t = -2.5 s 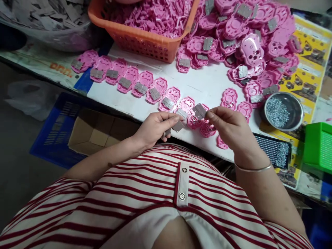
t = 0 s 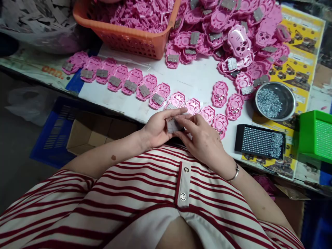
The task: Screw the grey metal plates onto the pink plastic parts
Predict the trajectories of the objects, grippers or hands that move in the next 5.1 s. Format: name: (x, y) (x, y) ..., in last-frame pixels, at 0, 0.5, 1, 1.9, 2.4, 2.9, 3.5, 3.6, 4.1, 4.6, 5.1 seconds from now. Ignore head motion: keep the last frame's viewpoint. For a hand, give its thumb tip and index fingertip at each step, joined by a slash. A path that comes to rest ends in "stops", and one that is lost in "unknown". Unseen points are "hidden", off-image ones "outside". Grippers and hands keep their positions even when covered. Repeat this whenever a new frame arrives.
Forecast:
bunch of grey metal plates: (174, 125) (178, 126) (176, 132) (177, 132) (179, 139) (181, 143) (183, 135) (183, 134) (177, 147) (176, 143) (174, 139)
grey metal plate: hidden hidden hidden (193, 118) (194, 126) (214, 137) (219, 134) hidden hidden hidden (219, 133)
left hand: (180, 112)/(187, 110) (183, 113)/(191, 112) (187, 115)/(193, 121) (197, 116)/(190, 123) (197, 132)/(191, 132) (200, 136)/(195, 138) (194, 131)/(198, 122) (196, 131)/(197, 121) (199, 142)/(193, 142) (199, 147)/(196, 147) (201, 126)/(196, 129)
right hand: (177, 132)/(177, 119) (181, 131)/(184, 126) (184, 128)/(186, 128) (195, 124)/(196, 126) (194, 136)/(198, 117) (209, 142)/(212, 138) (213, 137)/(214, 127) (205, 138)/(204, 126) (193, 145)/(188, 128) (198, 146)/(190, 136) (219, 106)/(223, 96)

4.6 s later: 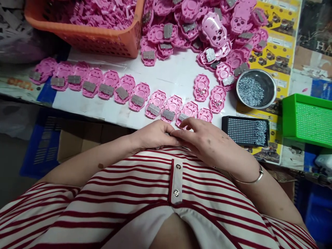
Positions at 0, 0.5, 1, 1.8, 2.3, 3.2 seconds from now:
bunch of grey metal plates: (159, 142) (157, 138) (160, 124) (161, 130) hidden hidden
grey metal plate: hidden hidden hidden hidden (171, 112) (218, 103)
left hand: (183, 143)/(181, 144) (182, 122)/(179, 126) (166, 89)/(178, 108) (171, 99)/(178, 125) (176, 112)/(173, 122) (163, 112)/(164, 116)
right hand: (182, 143)/(174, 134) (203, 98)/(206, 88) (172, 121)/(171, 108) (174, 127)/(174, 127) (173, 119)/(178, 114) (218, 104)/(221, 94)

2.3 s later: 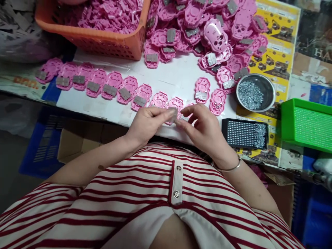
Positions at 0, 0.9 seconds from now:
grey metal plate: (173, 113) (218, 105)
left hand: (177, 114)/(174, 123) (165, 113)/(166, 117)
right hand: (174, 120)/(179, 115) (218, 107)/(221, 97)

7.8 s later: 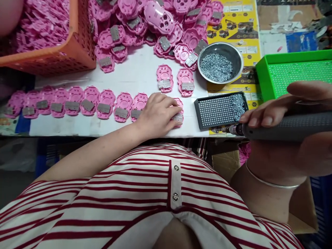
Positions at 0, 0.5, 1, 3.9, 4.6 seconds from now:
grey electric screwdriver: (293, 127) (294, 128) (292, 131) (266, 111) (263, 122)
left hand: (180, 120)/(179, 111) (179, 119)/(176, 116) (185, 125)/(183, 120) stops

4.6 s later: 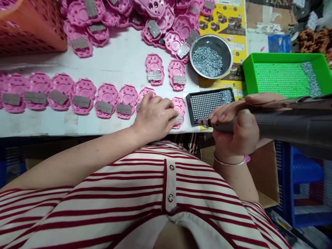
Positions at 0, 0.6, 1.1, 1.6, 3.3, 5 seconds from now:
grey electric screwdriver: (259, 117) (256, 127) (248, 121) (252, 117) (258, 147) hidden
left hand: (179, 118)/(176, 116) (179, 126)/(177, 115) (178, 124)/(177, 115) (178, 123)/(177, 116) (187, 130)/(184, 130) (177, 122)/(180, 114)

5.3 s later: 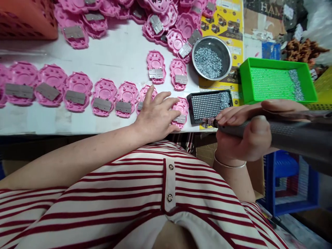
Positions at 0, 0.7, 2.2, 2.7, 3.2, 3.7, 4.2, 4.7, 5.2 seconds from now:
grey electric screwdriver: (278, 131) (275, 136) hidden (256, 127) (267, 134) (284, 127) (281, 125) (263, 131) (249, 105)
left hand: (178, 125)/(180, 117) (177, 126)/(180, 109) (178, 122)/(180, 112) (154, 116)/(158, 102) (166, 117)/(166, 108) (167, 120)/(162, 112) (169, 120)/(163, 112) (165, 112)/(164, 110) (165, 112)/(164, 109)
right hand: (260, 115)/(264, 100) (271, 120)/(258, 120) unknown

